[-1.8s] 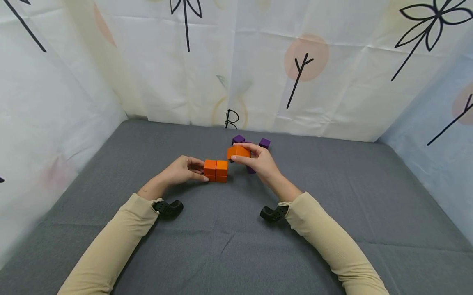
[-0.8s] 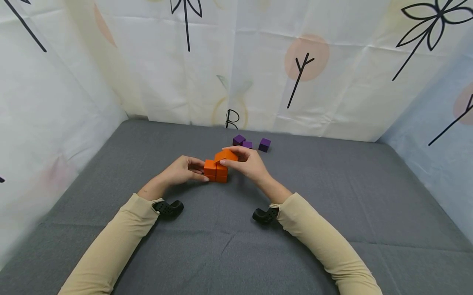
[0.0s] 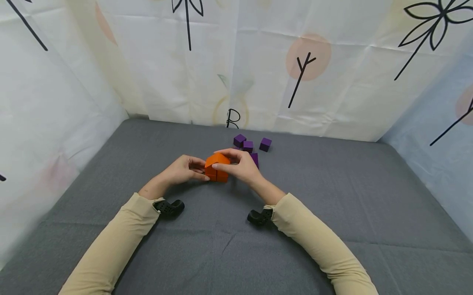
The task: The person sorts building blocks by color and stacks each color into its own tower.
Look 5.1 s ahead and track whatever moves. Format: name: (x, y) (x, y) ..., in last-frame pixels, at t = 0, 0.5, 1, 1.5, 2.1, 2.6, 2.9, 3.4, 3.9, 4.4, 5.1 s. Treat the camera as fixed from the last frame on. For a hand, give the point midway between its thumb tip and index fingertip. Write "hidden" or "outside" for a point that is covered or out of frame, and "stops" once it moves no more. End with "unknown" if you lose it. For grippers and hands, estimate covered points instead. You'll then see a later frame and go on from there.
purple cube: hidden (236, 151) (236, 151) (236, 151) (236, 151) (236, 151) (236, 151) (234, 154) (226, 154) (224, 153) (226, 148)
left hand: (208, 174) (208, 173) (208, 174) (210, 173) (213, 165) (208, 144) (213, 145) (216, 150) (218, 154) (217, 153) (220, 148)
right hand: (213, 160) (213, 160) (213, 161) (215, 163) (228, 156) (238, 149) (237, 150) (233, 151) (226, 155) (225, 153) (224, 148)

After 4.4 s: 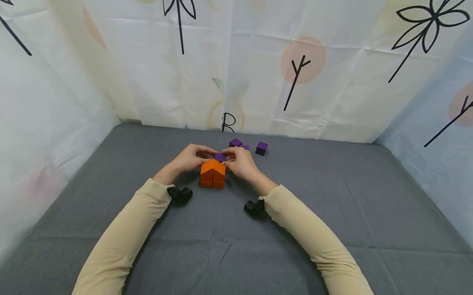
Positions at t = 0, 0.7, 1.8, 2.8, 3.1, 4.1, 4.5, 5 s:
purple cube: (220, 158) (221, 153) (244, 154) (269, 168) (273, 176) (270, 180) stops
left hand: (212, 158) (215, 153) (235, 152) (260, 166) (263, 173) (262, 179) stops
right hand: (220, 158) (220, 153) (240, 152) (265, 167) (267, 173) (266, 180) (266, 179) (268, 168)

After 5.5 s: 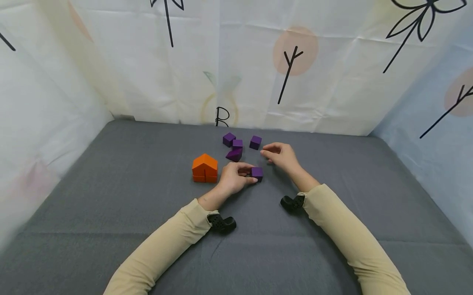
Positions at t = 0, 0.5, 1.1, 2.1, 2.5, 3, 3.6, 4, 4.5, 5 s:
purple cube: (255, 143) (256, 142) (255, 143) (268, 154) (271, 159) (271, 169) (271, 173) stops
right hand: (261, 150) (260, 142) (258, 141) (270, 153) (274, 158) (274, 168) (274, 173) stops

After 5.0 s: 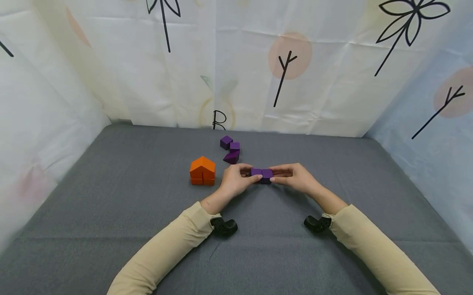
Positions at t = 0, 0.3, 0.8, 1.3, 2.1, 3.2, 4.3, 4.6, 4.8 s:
purple cube: (234, 147) (234, 147) (234, 147) (234, 147) (235, 147) (238, 142) (264, 155) (267, 163) (267, 166)
left hand: (256, 171) (253, 162) (246, 144) (241, 139) (236, 145) (239, 139) (265, 154) (268, 163) (268, 166)

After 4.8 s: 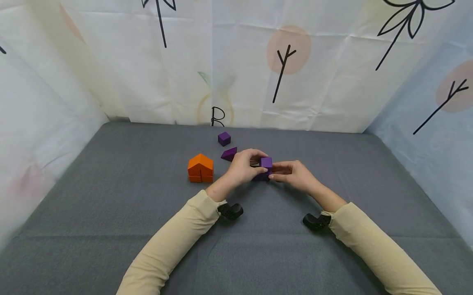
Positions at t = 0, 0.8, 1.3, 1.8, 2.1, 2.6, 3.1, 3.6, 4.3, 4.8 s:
left hand: (267, 164) (268, 165) (268, 166) (268, 166) (268, 163) (257, 145) (243, 133) (234, 130) (226, 134) (229, 138)

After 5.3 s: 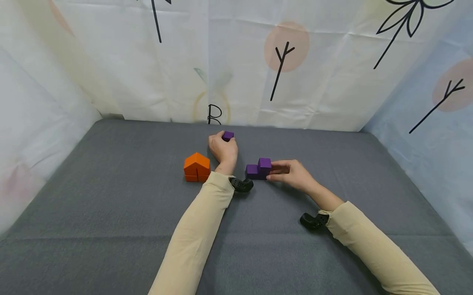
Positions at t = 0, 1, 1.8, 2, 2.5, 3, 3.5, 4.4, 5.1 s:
purple cube: (228, 136) (239, 133) (250, 142) (251, 146) (250, 152) (253, 160) (254, 165) stops
left hand: (227, 133) (239, 129) (251, 139) (251, 143) (252, 150) (254, 159) (255, 164) (257, 164) (249, 143)

